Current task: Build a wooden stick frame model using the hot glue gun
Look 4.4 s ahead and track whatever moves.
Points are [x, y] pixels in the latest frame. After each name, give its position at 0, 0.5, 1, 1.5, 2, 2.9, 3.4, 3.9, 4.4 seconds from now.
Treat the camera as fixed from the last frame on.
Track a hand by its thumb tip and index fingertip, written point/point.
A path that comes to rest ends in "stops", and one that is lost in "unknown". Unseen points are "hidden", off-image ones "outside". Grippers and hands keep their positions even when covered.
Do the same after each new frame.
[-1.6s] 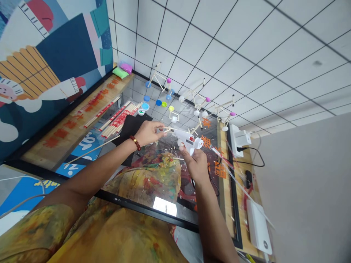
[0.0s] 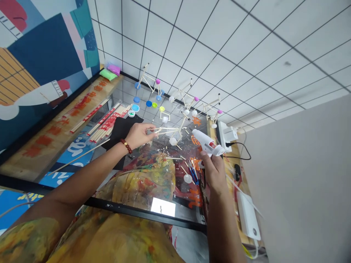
white hot glue gun: [207, 142] [190, 149] [186, 153] stops
right hand: [201, 151]/[196, 149] [192, 155]/[193, 150] [175, 131]/[178, 124] [172, 131]/[175, 133] stops

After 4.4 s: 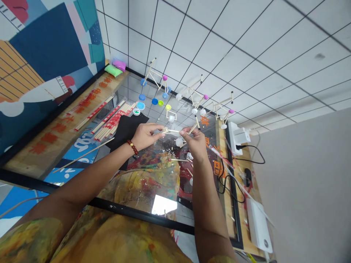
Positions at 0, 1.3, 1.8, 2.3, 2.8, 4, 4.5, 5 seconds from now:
right hand: [180, 131]/[182, 133] [178, 139]/[183, 127] stops

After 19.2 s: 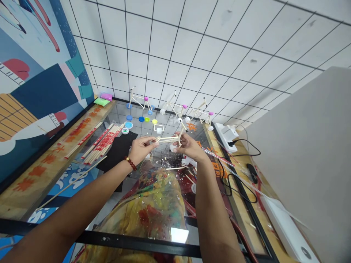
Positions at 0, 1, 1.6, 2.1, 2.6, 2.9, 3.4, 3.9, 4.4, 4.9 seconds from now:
right hand: [174, 151]/[174, 134] [174, 151]/[173, 133] [197, 143]/[196, 136] unknown

